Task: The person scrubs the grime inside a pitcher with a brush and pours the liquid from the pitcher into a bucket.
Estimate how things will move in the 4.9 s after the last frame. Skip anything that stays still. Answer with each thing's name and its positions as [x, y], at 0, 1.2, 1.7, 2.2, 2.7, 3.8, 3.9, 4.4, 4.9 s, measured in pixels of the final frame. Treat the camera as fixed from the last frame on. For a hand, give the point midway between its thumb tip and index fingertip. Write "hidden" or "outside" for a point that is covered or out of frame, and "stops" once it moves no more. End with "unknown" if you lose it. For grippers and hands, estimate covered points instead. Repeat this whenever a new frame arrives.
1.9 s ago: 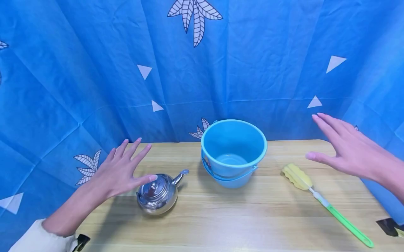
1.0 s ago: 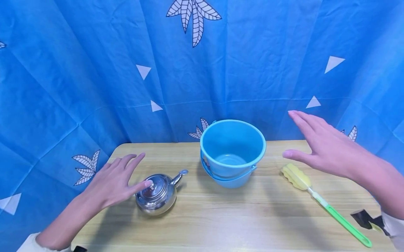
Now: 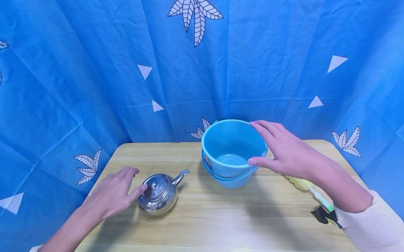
left hand: [138, 179] [135, 192] [136, 194] [137, 196] stops
right hand: [248, 142] [209, 162] [196, 170] [187, 174] [179, 175] [173, 179] [173, 179] [172, 178] [168, 178]

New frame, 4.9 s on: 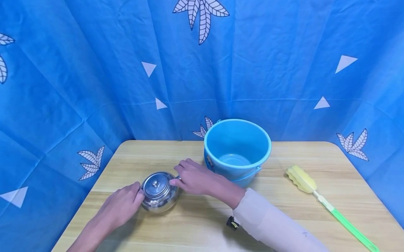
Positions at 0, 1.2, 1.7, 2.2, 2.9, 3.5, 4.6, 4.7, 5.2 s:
stainless steel teapot: [160, 193] [159, 193] [159, 193] [159, 193] [161, 194] [163, 194] [172, 198] [172, 198] [177, 199]
round steel teapot lid: [157, 185] [156, 185] [156, 185] [156, 184] [158, 185] [161, 186] [169, 189] [170, 189] [176, 191]
left hand: [138, 195] [138, 195] [138, 195] [140, 185] [141, 185] [144, 187] [154, 188] [155, 189] [160, 191]
right hand: [169, 176] [166, 178] [170, 185] [170, 187] [171, 189] [175, 189] [183, 191] [184, 191] [189, 193]

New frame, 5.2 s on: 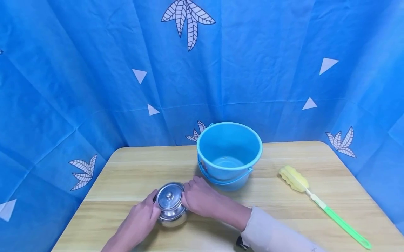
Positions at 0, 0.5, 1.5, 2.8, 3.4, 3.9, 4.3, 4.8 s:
stainless steel teapot: [172, 204] [176, 205] [180, 206] [190, 209] [195, 210] [199, 211] [203, 212] [207, 212]
round steel teapot lid: [170, 197] [174, 197] [178, 198] [188, 200] [194, 201] [198, 202] [203, 203] [207, 202]
left hand: [154, 197] [159, 197] [163, 196] [173, 198] [179, 198] [183, 199] [188, 199] [192, 199]
right hand: [183, 198] [188, 199] [191, 200] [202, 200] [207, 202] [211, 201] [215, 202] [219, 203]

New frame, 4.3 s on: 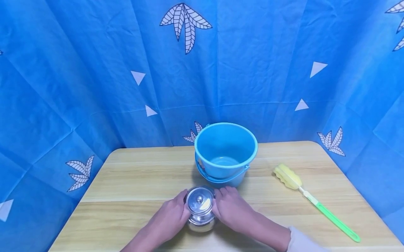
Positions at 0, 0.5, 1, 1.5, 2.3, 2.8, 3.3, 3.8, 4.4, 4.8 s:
stainless steel teapot: [201, 209] [205, 210] [208, 209] [212, 208] [219, 208] stops
round steel teapot lid: [200, 201] [204, 200] [208, 201] [211, 200] [217, 199] stops
left hand: [186, 197] [190, 197] [193, 197] [197, 196] [203, 195] stops
right hand: [212, 200] [217, 201] [221, 203] [224, 203] [229, 201] [231, 202] [230, 201] [230, 199] [230, 197] [230, 195]

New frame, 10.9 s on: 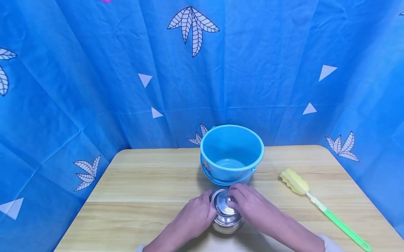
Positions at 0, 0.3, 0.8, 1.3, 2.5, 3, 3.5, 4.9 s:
round steel teapot lid: [228, 202] [228, 201] [229, 201] [232, 200] [240, 198] [243, 197] [246, 196] [254, 192]
right hand: [226, 201] [226, 200] [226, 201] [230, 198] [238, 195] [241, 195] [246, 194] [253, 190]

